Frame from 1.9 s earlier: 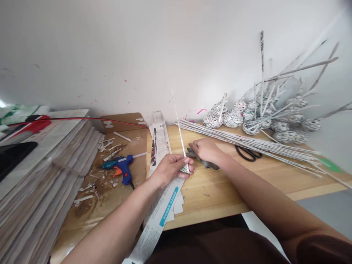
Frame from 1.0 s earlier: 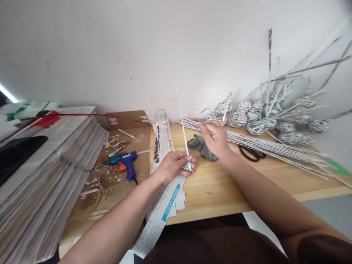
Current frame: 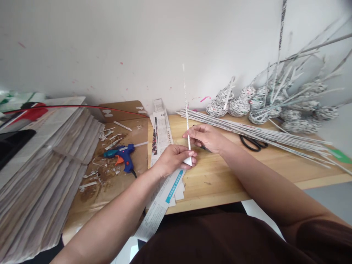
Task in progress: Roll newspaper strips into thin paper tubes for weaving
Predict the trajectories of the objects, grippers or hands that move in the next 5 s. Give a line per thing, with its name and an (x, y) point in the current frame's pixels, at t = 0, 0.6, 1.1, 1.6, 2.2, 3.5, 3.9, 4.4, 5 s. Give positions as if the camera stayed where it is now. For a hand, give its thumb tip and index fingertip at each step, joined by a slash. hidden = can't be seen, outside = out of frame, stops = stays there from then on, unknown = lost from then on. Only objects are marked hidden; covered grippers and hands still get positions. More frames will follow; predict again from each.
newspaper strip rolled into a thin tube: (189, 143) (191, 143) (191, 143) (192, 143) (190, 142) (164, 127) (164, 126) (187, 133) (193, 131)
left hand: (197, 151)/(197, 157) (198, 153)/(199, 159) (199, 155)/(200, 160) (198, 155)/(200, 160) (198, 151)/(198, 156) (175, 130)/(177, 133) (177, 131)/(178, 135) (197, 151)/(197, 155) (200, 157)/(200, 161)
right hand: (187, 133)/(187, 139) (188, 134)/(190, 137) (189, 129)/(189, 134) (191, 127)/(190, 131) (192, 123)/(186, 130) (183, 149)/(186, 150) (182, 153)/(187, 156) (187, 136)/(180, 141) (192, 128)/(194, 133)

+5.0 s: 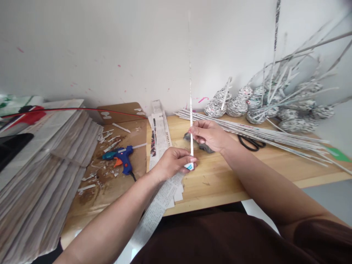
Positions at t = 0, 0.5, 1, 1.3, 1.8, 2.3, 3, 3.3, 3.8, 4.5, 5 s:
newspaper strip rolled into a thin tube: (191, 132) (191, 131) (190, 129) (191, 127) (188, 125) (186, 123) (189, 122) (193, 123) (196, 117) (198, 117) (195, 117)
right hand: (190, 129)/(192, 134) (189, 131)/(189, 135) (189, 131)/(186, 133) (187, 135)/(187, 137) (194, 130)/(198, 128) (192, 129)/(196, 137) (194, 127)/(183, 125) (192, 132)/(185, 135) (192, 130)/(193, 132) (192, 130)/(190, 131) (194, 132)/(185, 128)

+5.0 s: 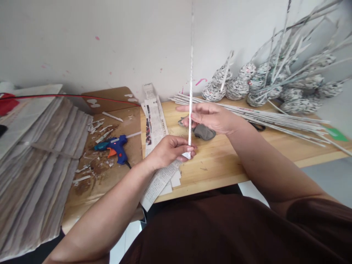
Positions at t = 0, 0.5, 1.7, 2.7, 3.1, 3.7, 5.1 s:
newspaper strip rolled into a thin tube: (191, 99) (190, 101) (203, 94) (160, 57) (110, 43) (133, 7) (237, 61)
left hand: (196, 149)/(197, 149) (196, 150)/(198, 150) (195, 151)/(197, 150) (198, 148)/(189, 144) (196, 170)/(181, 164) (202, 203)/(186, 194) (200, 223)/(193, 207)
right hand: (189, 116)/(180, 112) (189, 113)/(187, 118) (195, 110)/(193, 113) (199, 163)/(188, 151) (192, 190)/(194, 188) (208, 182)/(192, 174) (201, 229)/(207, 192)

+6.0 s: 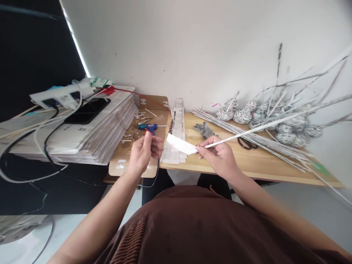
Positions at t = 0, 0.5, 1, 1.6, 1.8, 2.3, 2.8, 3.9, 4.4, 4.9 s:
newspaper strip rolled into a thin tube: (256, 129) (242, 141) (224, 155) (191, 164) (192, 164) (197, 174) (194, 172) (207, 172) (205, 170) (202, 168)
left hand: (154, 134)/(162, 141) (187, 148)/(186, 147) (171, 142)/(170, 143) (166, 145)/(164, 148) (166, 145)/(165, 147) (166, 145)/(165, 149) (160, 142)/(164, 145) (149, 141)/(153, 142) (149, 141)/(152, 142) (147, 139)/(150, 140)
right hand: (197, 149)/(202, 148) (189, 143)/(193, 144) (179, 169)/(178, 171) (188, 163)/(189, 169) (189, 165)/(191, 168) (190, 165)/(189, 175) (192, 166)/(191, 179) (221, 183)/(223, 190) (215, 178)/(218, 184) (210, 174)/(209, 180)

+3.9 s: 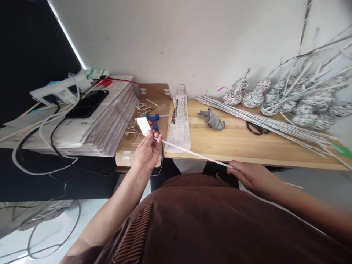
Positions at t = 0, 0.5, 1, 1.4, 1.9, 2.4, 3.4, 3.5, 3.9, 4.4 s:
newspaper strip rolled into a thin tube: (212, 161) (210, 159) (207, 156) (203, 157) (191, 153) (191, 156) (201, 163) (199, 159) (199, 164) (202, 163)
right hand: (227, 170)/(229, 178) (220, 165)/(224, 172) (215, 162)/(214, 167) (205, 159)/(203, 166) (186, 152)/(188, 158) (186, 154)/(187, 162) (205, 163)/(202, 176) (201, 162)/(199, 167) (202, 165)/(201, 179) (206, 164)/(203, 174)

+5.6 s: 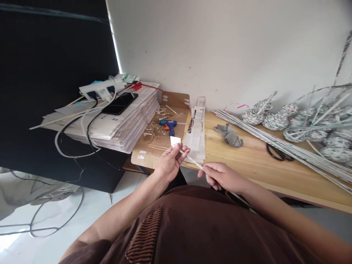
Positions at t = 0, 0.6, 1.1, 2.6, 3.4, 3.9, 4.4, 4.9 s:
newspaper strip rolled into a thin tube: (208, 174) (206, 170) (201, 167) (180, 161) (181, 162) (189, 167) (192, 170) (193, 170)
blue hot glue gun: (170, 125) (170, 125) (170, 125) (169, 124) (184, 120) (195, 140) (201, 142) (200, 142)
left hand: (179, 144)/(181, 146) (181, 146)/(182, 147) (178, 146)/(179, 147) (158, 142)/(158, 137) (157, 139)/(155, 139) (165, 139)/(163, 135) (168, 140)/(165, 136) (168, 140)/(165, 136)
right hand: (202, 166)/(201, 176) (198, 168)/(200, 172) (194, 164)/(196, 172) (164, 128)/(174, 134) (179, 132)/(181, 132) (190, 155)/(186, 146) (195, 158)/(190, 149) (195, 158)/(189, 149)

